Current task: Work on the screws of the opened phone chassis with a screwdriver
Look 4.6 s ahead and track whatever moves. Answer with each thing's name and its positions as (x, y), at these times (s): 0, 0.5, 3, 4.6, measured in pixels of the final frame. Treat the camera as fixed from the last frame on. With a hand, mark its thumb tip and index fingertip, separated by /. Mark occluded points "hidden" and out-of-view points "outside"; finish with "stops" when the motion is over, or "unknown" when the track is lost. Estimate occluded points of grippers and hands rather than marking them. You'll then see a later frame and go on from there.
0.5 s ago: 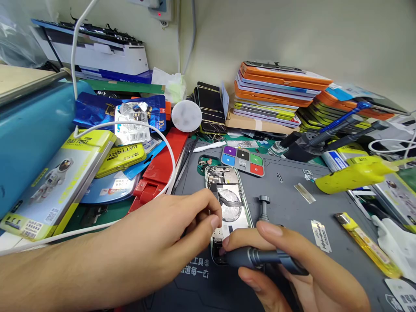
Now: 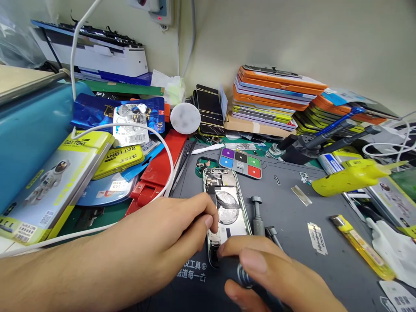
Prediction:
left hand: (213, 217)/(212, 234) (217, 237)/(221, 244) (215, 252)/(217, 256) (214, 245)/(217, 255)

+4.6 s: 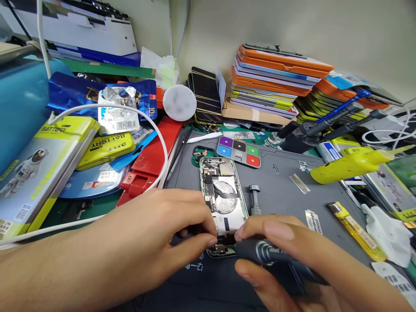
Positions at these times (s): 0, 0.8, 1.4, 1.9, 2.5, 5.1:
gray precision screwdriver: hidden (278, 235) (309, 237) (299, 234) (286, 230) (283, 230)
left hand: (212, 235)/(215, 245) (210, 237)/(215, 244) (215, 235)/(220, 250) (211, 236)/(219, 246) (208, 239)/(216, 249) (214, 252)/(218, 259)

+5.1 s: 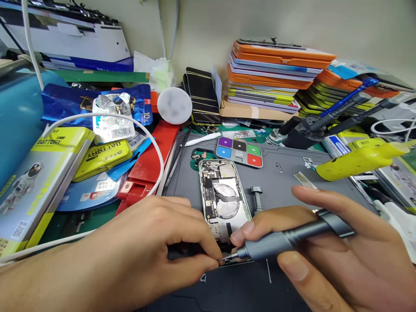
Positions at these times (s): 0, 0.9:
gray precision screwdriver: (288, 240) (283, 231)
left hand: (215, 263)/(220, 271) (223, 286)/(234, 293)
right hand: (276, 258)/(273, 191) (284, 226)/(275, 178)

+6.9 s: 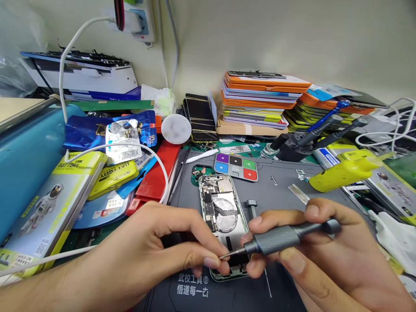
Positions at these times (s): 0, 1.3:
gray precision screwdriver: (285, 237) (267, 233)
right hand: (284, 251)/(294, 217) (267, 234)/(267, 204)

